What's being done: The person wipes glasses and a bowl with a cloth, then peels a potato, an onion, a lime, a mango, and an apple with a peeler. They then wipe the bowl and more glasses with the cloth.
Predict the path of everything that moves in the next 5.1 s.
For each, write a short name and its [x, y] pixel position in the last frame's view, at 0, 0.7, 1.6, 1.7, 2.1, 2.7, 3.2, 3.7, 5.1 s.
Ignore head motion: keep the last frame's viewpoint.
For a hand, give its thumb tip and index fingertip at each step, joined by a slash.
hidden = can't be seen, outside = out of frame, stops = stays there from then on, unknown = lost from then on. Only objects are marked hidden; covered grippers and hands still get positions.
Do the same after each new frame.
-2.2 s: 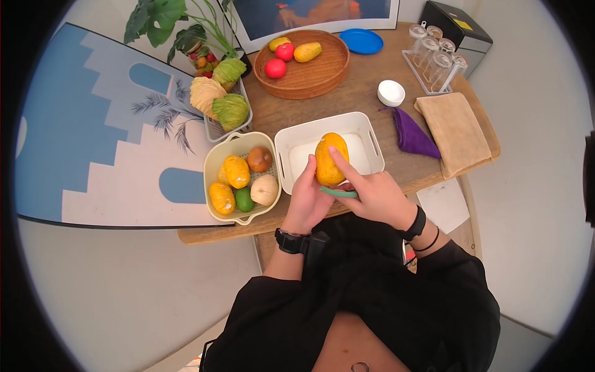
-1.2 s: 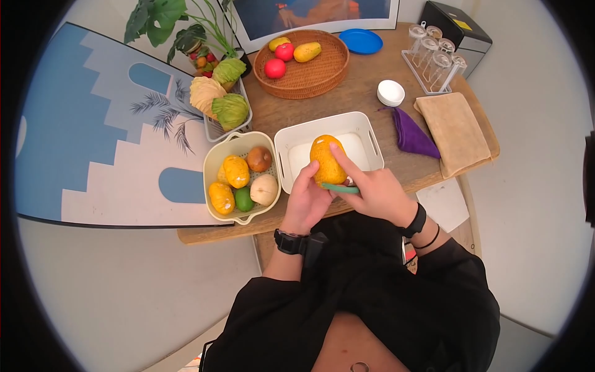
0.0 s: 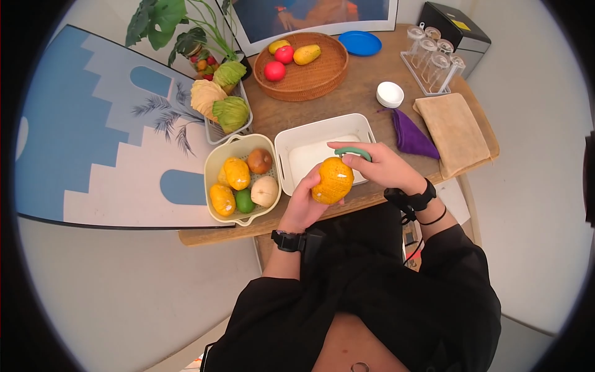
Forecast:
yellow potato: [332, 180] [332, 179] [329, 170] [329, 167] [335, 160] [241, 169] [208, 161] [215, 166] [215, 166]
green peeler: [353, 152] [354, 151] [367, 168] [368, 167] [369, 167] [373, 167] [377, 167] [376, 160] [371, 153]
yellow-green speckled mango: [307, 54] [307, 54] [307, 54] [307, 54] [307, 54] [307, 54] [307, 54] [307, 54] [305, 85]
left hand: [310, 168]/[336, 161] [314, 167]/[334, 158] [326, 180]/[322, 166] [327, 178]/[323, 159] [337, 178]/[326, 148] [259, 173]/[230, 151] [221, 163]/[196, 153] [285, 141]/[270, 116] [312, 83]/[295, 66]
right hand: [345, 162]/[331, 143] [345, 161]/[335, 150] [358, 173]/[354, 148] [359, 173]/[355, 148] [362, 172]/[356, 150] [366, 172]/[360, 151] [370, 171]/[364, 151] [371, 164]/[365, 147] [368, 156]/[360, 142]

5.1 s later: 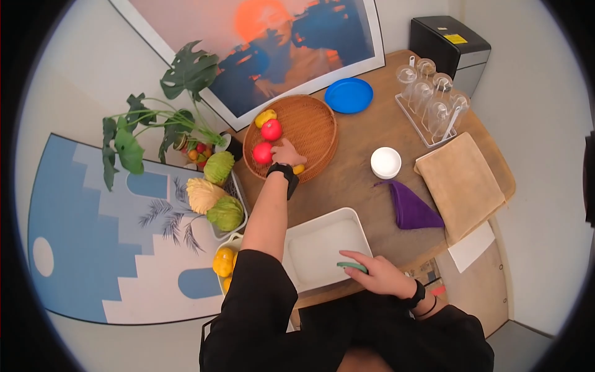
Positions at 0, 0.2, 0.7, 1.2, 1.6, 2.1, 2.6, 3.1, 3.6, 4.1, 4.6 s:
green peeler: [352, 266] [357, 268] [342, 261] [315, 282] [313, 280] [321, 267] [318, 276] [310, 277] [311, 278] [313, 283] [319, 284]
yellow-green speckled mango: [296, 165] [293, 155] [306, 259] [300, 274] [293, 278] [296, 278] [295, 274] [296, 275] [297, 276] [298, 273] [301, 287]
left hand: [303, 161]/[282, 144] [301, 156]/[281, 136] [317, 270]/[293, 248] [314, 280]/[284, 269] [303, 280]/[280, 280] [300, 280]/[290, 284] [304, 278]/[283, 279] [301, 276]/[285, 279] [302, 277]/[285, 281] [307, 276]/[279, 274] [310, 301]/[285, 277]
right hand: [348, 273]/[343, 253] [352, 274]/[348, 255] [329, 273]/[323, 248] [303, 293]/[302, 267] [300, 288]/[295, 271] [311, 276]/[309, 266] [310, 282]/[309, 263] [302, 284]/[301, 264] [302, 289]/[302, 266] [308, 290]/[305, 264] [311, 292]/[298, 274]

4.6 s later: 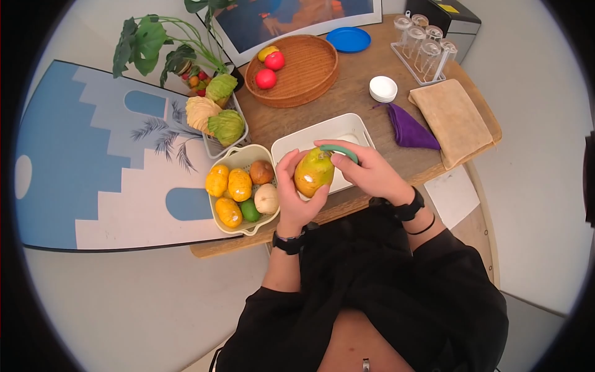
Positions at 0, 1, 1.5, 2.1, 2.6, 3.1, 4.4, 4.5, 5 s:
green peeler: [340, 150] [357, 136] [329, 188] [332, 190] [346, 150] [340, 155] [340, 153] [340, 153] [333, 178]
yellow-green speckled mango: [314, 172] [322, 163] [320, 164] [323, 164] [326, 179] [327, 196] [321, 185] [322, 191] [311, 164]
left hand: [325, 184]/[300, 152] [289, 158]/[317, 148] [291, 148]/[327, 147] [300, 150]/[322, 146] [310, 167]/[321, 149] [319, 207]/[326, 163] [292, 169]/[319, 152] [289, 174]/[321, 156] [285, 157]/[318, 148]
right hand: [332, 159]/[317, 142] [346, 142]/[325, 135] [331, 191]/[313, 165] [338, 191]/[313, 169] [340, 160]/[325, 143] [336, 165]/[320, 159] [336, 161]/[316, 140] [335, 160]/[314, 149] [333, 178]/[313, 151]

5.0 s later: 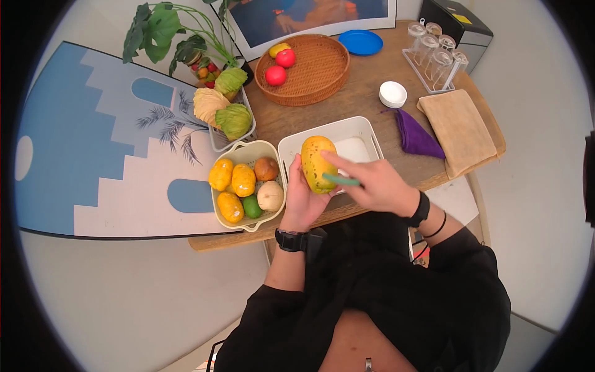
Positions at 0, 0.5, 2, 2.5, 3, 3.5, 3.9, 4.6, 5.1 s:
green peeler: [341, 180] [338, 176] [353, 145] [344, 177] [344, 163] [348, 165] [336, 184] [342, 183] [343, 172]
yellow-green speckled mango: [319, 165] [321, 165] [334, 179] [326, 164] [330, 170] [314, 169] [318, 167] [311, 169] [323, 175]
left hand: [293, 155]/[327, 149] [293, 157]/[325, 151] [313, 167]/[325, 151] [301, 158]/[333, 153] [312, 161]/[323, 149] [289, 163]/[321, 156] [292, 161]/[322, 153] [285, 165]/[318, 155] [305, 166]/[320, 153]
right hand: [341, 180]/[324, 152] [340, 181]/[320, 150] [347, 153]/[330, 140] [345, 177]/[329, 150] [345, 169]/[330, 141] [341, 170]/[330, 146] [336, 186]/[322, 152] [339, 185]/[325, 156] [344, 175]/[330, 140]

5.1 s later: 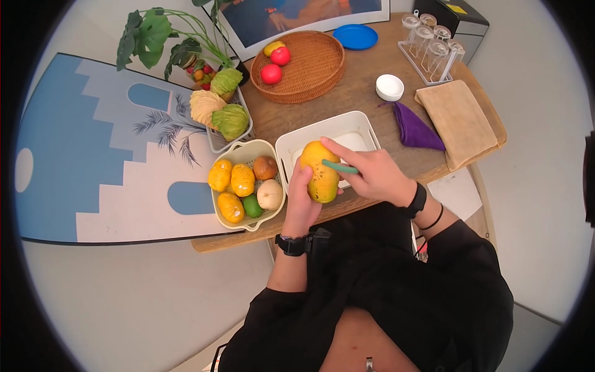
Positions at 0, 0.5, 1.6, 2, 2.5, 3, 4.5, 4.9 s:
green peeler: [339, 167] [341, 170] [336, 164] [331, 186] [332, 159] [326, 198] [335, 159] [334, 166]
yellow-green speckled mango: [320, 172] [319, 166] [313, 170] [310, 164] [326, 197] [312, 165] [322, 182] [319, 175]
left hand: [301, 164]/[316, 149] [295, 160]/[323, 150] [288, 161]/[322, 153] [284, 159]/[313, 146] [301, 181]/[327, 171] [285, 161]/[315, 151] [303, 174]/[325, 161] [305, 167]/[329, 161]
right hand: [341, 171]/[324, 136] [338, 176]/[321, 146] [332, 169]/[316, 138] [340, 187]/[317, 154] [331, 167]/[308, 152] [330, 196]/[312, 164] [335, 168]/[317, 149] [335, 175]/[320, 148]

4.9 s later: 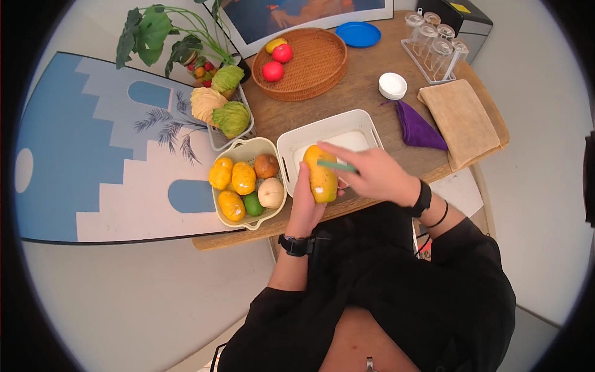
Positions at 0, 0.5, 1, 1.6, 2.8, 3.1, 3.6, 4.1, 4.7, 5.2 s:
green peeler: [337, 166] [334, 172] [333, 159] [330, 161] [330, 148] [323, 193] [321, 152] [319, 192] [327, 140] [327, 172]
yellow-green speckled mango: [321, 174] [320, 170] [315, 177] [317, 173] [314, 178] [305, 163] [309, 172] [305, 158] [316, 176] [314, 163]
left hand: [306, 166]/[331, 160] [293, 160]/[321, 154] [294, 167]/[325, 161] [291, 163]/[313, 152] [298, 174]/[310, 155] [281, 158]/[308, 147] [293, 171]/[293, 153] [281, 155]/[306, 144] [295, 168]/[312, 152] [291, 157]/[309, 145]
right hand: [337, 175]/[322, 148] [336, 179]/[321, 147] [332, 172]/[317, 148] [331, 170]/[317, 140] [327, 158]/[312, 140] [329, 192]/[310, 160] [325, 162]/[308, 132] [327, 191]/[306, 159] [323, 150]/[307, 136] [329, 176]/[309, 145]

